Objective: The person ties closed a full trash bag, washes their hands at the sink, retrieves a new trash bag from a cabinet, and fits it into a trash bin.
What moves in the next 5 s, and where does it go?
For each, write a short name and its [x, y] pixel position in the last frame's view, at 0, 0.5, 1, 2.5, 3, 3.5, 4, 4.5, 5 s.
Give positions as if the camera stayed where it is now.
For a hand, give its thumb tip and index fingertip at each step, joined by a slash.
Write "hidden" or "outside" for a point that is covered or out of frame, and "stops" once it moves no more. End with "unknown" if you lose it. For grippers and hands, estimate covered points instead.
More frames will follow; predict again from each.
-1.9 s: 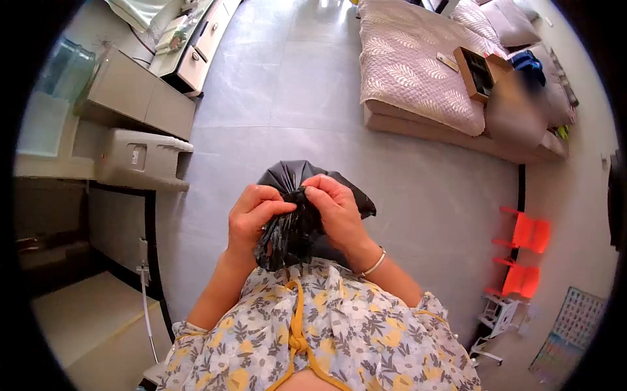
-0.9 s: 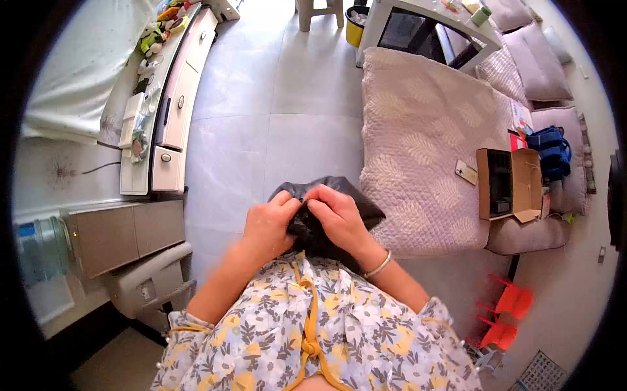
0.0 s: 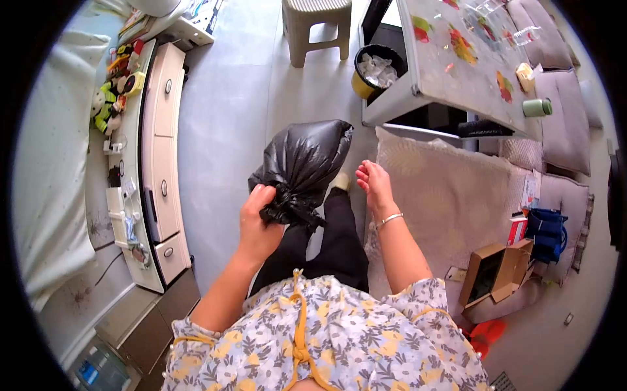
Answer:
tied full black trash bag: [302, 166] [324, 97] [349, 52] [367, 379] outside outside outside outside outside
yellow and black trash bin: [376, 73] [380, 79] [337, 91] [345, 325] [343, 372] [333, 379] [338, 389] outside outside
black bin liner with paper waste: [379, 68] [378, 65] [349, 60] [377, 388] outside outside outside outside outside
left hand: [277, 211]/[276, 205] [311, 119]/[311, 114] [336, 66]/[335, 59] [348, 386]/[352, 383] outside/[390, 387] outside outside outside outside
right hand: [366, 161]/[362, 161] [377, 83]/[371, 89] [357, 97]/[357, 100] outside/[336, 386] outside outside outside outside outside

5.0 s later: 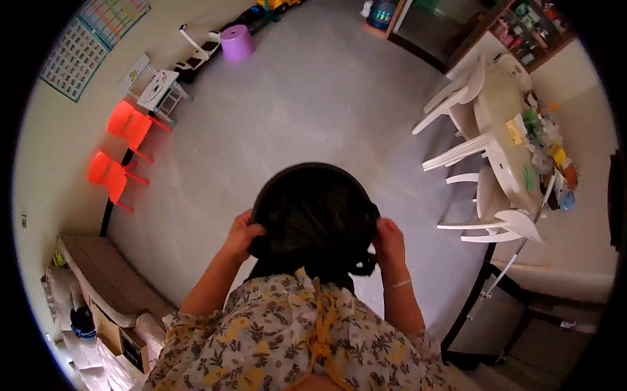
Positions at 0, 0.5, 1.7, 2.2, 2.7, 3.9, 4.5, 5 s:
tied full black trash bag: [315, 217] [291, 76] hidden hidden hidden hidden hidden hidden
yellow and black trash bin: [315, 219] [294, 96] outside outside outside outside outside outside
black bin liner with paper waste: [319, 225] [315, 125] [310, 25] [314, 16] outside [272, 6] [262, 30] [262, 24]
left hand: [264, 231]/[269, 214] [261, 95]/[262, 91] outside outside outside [262, 1]/[264, 4] outside outside
right hand: [381, 218]/[374, 218] [347, 60]/[348, 63] outside outside outside outside [254, 5]/[255, 7] outside

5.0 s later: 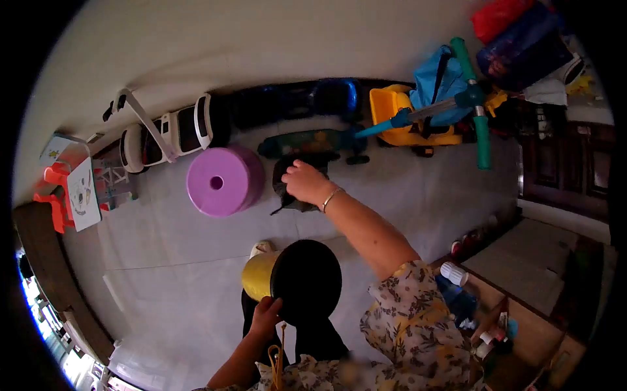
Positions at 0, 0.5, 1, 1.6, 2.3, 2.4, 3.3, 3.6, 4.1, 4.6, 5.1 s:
yellow and black trash bin: [297, 281] [304, 285] [423, 352] [445, 298] [402, 282] [426, 297] stops
black bin liner with paper waste: [297, 183] [296, 166] [296, 166] [296, 166] [296, 166] [296, 166] hidden hidden hidden hidden hidden
bundle of black trash bags: hidden hidden hidden hidden hidden hidden [572, 272] [572, 272] [572, 272] [569, 276] [559, 279]
left hand: [281, 299]/[281, 303] [289, 308]/[286, 303] [359, 354]/[362, 331] [435, 326]/[435, 305] [413, 299]/[407, 290] [430, 302]/[424, 293] [562, 225]/[562, 225] [563, 224]/[562, 223] [576, 218]/[578, 217] [579, 267]/[584, 268] [567, 281]/[568, 283]
right hand: [294, 189]/[293, 189] [357, 182]/[353, 166] [432, 363]/[422, 350] [431, 314]/[430, 313] [388, 297]/[385, 304] [408, 305]/[408, 311] [535, 292]/[531, 291] [560, 276]/[559, 275] [585, 270]/[585, 273] [576, 295]/[575, 297] [592, 293]/[590, 295]

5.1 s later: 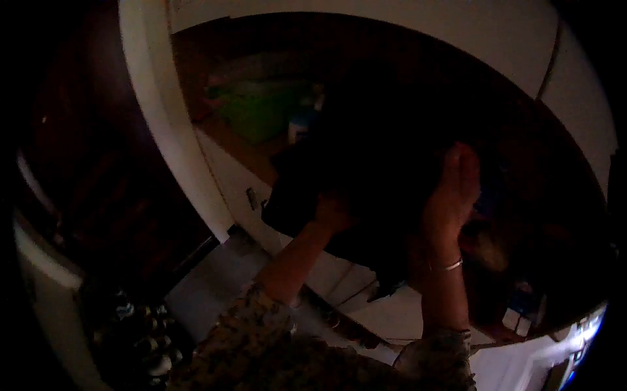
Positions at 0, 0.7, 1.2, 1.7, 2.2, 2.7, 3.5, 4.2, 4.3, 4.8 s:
bundle of black trash bags: [338, 195] [339, 189] [319, 198] [323, 195] [325, 193] [324, 191] [319, 188] [266, 152] [261, 131] [275, 71]
empty black trash bag: [421, 186] [450, 277] [414, 298] [367, 267] [355, 274] [342, 291] [376, 301] [426, 291] [431, 282] [407, 279]
empty black trash bag: hidden hidden hidden hidden hidden [376, 225] [357, 251] [384, 279] [389, 270] [368, 279]
left hand: [362, 218]/[353, 189] [372, 190]/[369, 176] [353, 195]/[357, 174] [336, 181]/[343, 162] [324, 204]/[343, 167] [342, 186]/[359, 164] [336, 217]/[356, 173] [259, 121]/[265, 110] [242, 107]/[244, 97] [301, 41]/[289, 36]
right hand: [450, 150]/[447, 143] [521, 292]/[527, 285] [486, 270]/[494, 261] [362, 222]/[378, 202] [376, 215]/[389, 202] [339, 239]/[343, 225] [398, 252]/[398, 239] [461, 294]/[463, 285] [458, 293]/[461, 284] [449, 270]/[452, 261]

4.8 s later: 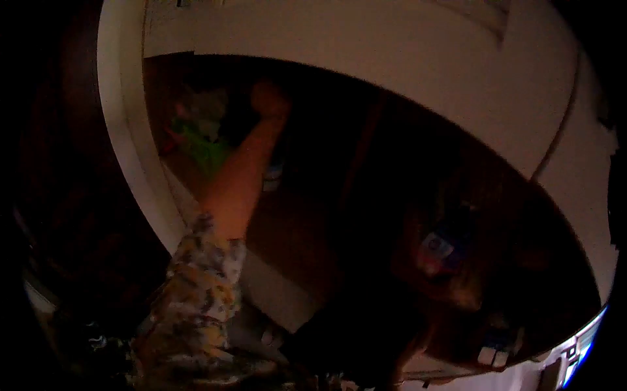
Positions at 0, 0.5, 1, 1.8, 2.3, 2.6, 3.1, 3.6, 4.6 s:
bundle of black trash bags: [253, 117] [316, 161] [321, 173] [271, 163] hidden hidden hidden hidden hidden
empty black trash bag: [377, 337] [354, 351] [355, 367] [316, 380] [322, 375] outside outside outside outside
empty black trash bag: [338, 337] [324, 347] [325, 362] [284, 367] [301, 358] [295, 376] outside outside outside
left hand: [281, 90]/[269, 82] [345, 86]/[337, 76] [349, 84]/[342, 66] [306, 85]/[313, 61] [297, 317]/[313, 300] [267, 340]/[285, 344] outside outside outside
right hand: [420, 328]/[423, 319] [391, 352]/[398, 343] [390, 366]/[398, 356] [371, 374]/[379, 366] [375, 376]/[381, 366] outside outside outside outside

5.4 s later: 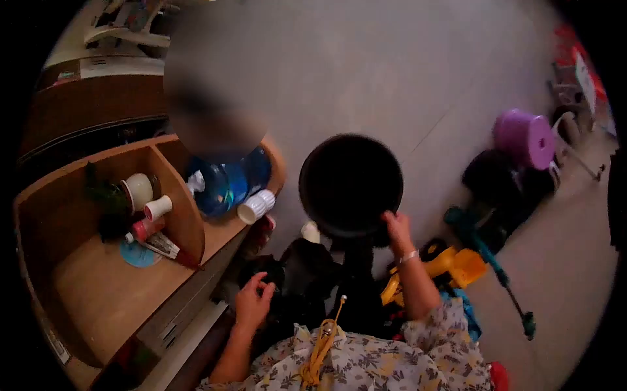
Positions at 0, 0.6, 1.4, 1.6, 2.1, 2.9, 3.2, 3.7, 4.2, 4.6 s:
yellow and black trash bin: [351, 186] [385, 4] hidden hidden hidden hidden hidden hidden hidden hidden
empty black trash bag: [358, 254] [539, 174] hidden hidden hidden hidden hidden hidden hidden hidden
empty black trash bag: [299, 274] [198, 138] hidden hidden hidden hidden hidden hidden hidden hidden
left hand: [272, 285]/[265, 277] [294, 77]/[295, 79] unknown
right hand: [384, 214]/[380, 213] [509, 64]/[494, 56] unknown

